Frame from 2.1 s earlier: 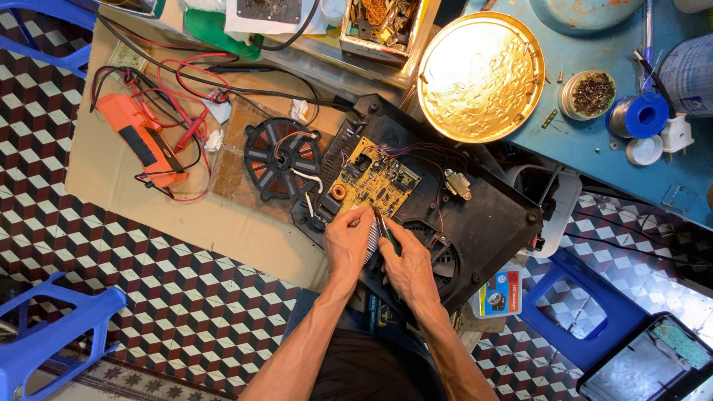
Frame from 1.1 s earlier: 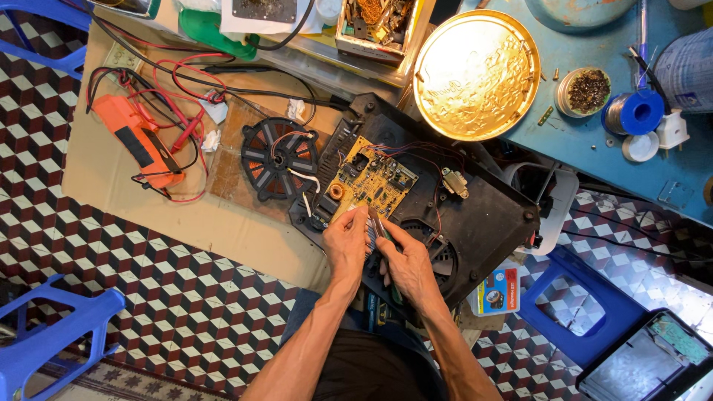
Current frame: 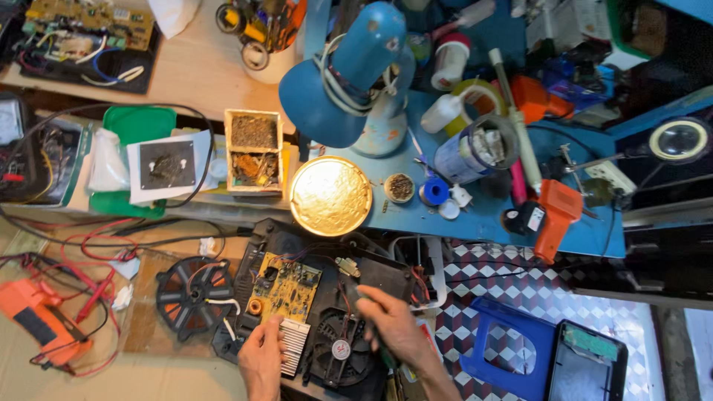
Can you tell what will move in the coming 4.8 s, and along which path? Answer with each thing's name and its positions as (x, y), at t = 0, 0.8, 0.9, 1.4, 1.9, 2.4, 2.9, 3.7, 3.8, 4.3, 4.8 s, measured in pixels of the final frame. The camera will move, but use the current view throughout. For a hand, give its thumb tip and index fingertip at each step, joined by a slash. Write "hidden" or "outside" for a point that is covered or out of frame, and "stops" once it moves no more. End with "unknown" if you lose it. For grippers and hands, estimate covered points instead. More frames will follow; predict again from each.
orange soldering gun: (558, 212) (558, 212) (558, 212) (553, 206) (556, 209) (634, 287) (562, 323) (454, 219) (446, 219) (449, 224) (452, 226)
blue solder wire spool: (435, 192) (435, 192) (435, 192) (435, 192) (435, 192) hidden hidden (311, 306) (302, 310) (284, 315) hidden
green-handled hand tool: (377, 338) (495, 189) (498, 189) (483, 203) stops
left hand: (274, 320)/(283, 327) (334, 332)/(322, 323) (340, 338)/(332, 329) (408, 279)/(403, 264) (469, 202)/(465, 183) (467, 201)/(470, 183) (456, 203)/(475, 179) (305, 288)/(308, 283) (293, 291)/(297, 284) (285, 283)/(295, 279) (369, 219)/(364, 213)
right hand: (362, 305)/(358, 290) (500, 194)/(520, 178) (500, 191)/(523, 176) (557, 235)/(578, 240) (563, 231)/(591, 228) (615, 293)/(621, 281) (533, 314)/(545, 302) (428, 237)/(432, 241) (420, 237)/(423, 252) (416, 237)/(416, 250) (420, 232)/(420, 240)

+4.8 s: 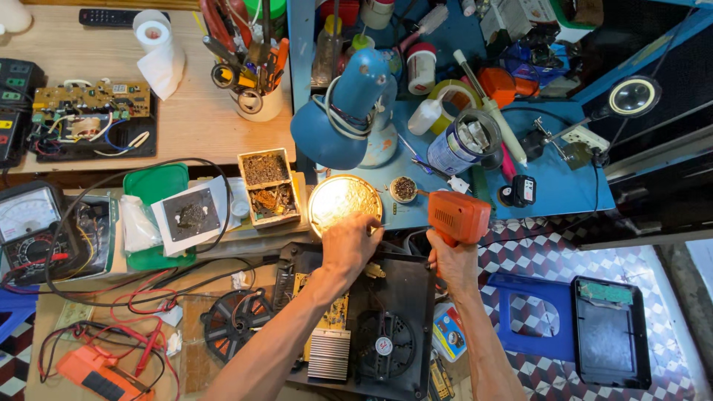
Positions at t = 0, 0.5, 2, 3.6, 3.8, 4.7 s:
orange soldering gun: (457, 218) (462, 214) (456, 251) (409, 307) (420, 311) (538, 276)
blue solder wire spool: hidden hidden (315, 273) outside outside hidden
round gold tin lid: (344, 205) (333, 210) (333, 222) outside outside outside
left hand: (383, 231)/(377, 227) (397, 212)/(393, 203) (304, 248)/(303, 242) outside outside (422, 193)/(404, 171)
right hand: (430, 232)/(432, 239) (435, 230)/(436, 234) (428, 262)/(432, 253) (344, 298)/(350, 288) (386, 315)/(392, 306) (493, 279)/(501, 269)

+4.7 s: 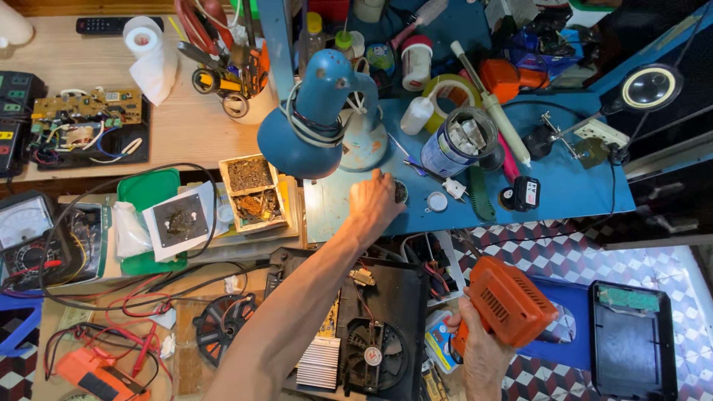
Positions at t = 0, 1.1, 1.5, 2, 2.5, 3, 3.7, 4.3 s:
orange soldering gun: (506, 302) (513, 288) (507, 291) (473, 277) (488, 286) (490, 290) (473, 287) (415, 255)
blue solder wire spool: hidden hidden (408, 290) (372, 236) hidden hidden (308, 235) hidden
small round flux tin: (398, 193) (332, 208) stops
left hand: (403, 206)/(386, 183) (427, 221)/(419, 209) (415, 259)/(408, 267) (387, 234)/(378, 221) (381, 221)/(381, 215) (386, 222)/(380, 215) (320, 214)/(320, 212) (319, 193)/(315, 195)
right hand: (463, 301)/(473, 290) (471, 281)/(480, 274) (465, 291)/(470, 283) (432, 286)/(437, 274) (446, 290)/(457, 277) (448, 297)/(460, 284) (431, 292)/(437, 279) (381, 271)/(385, 256)

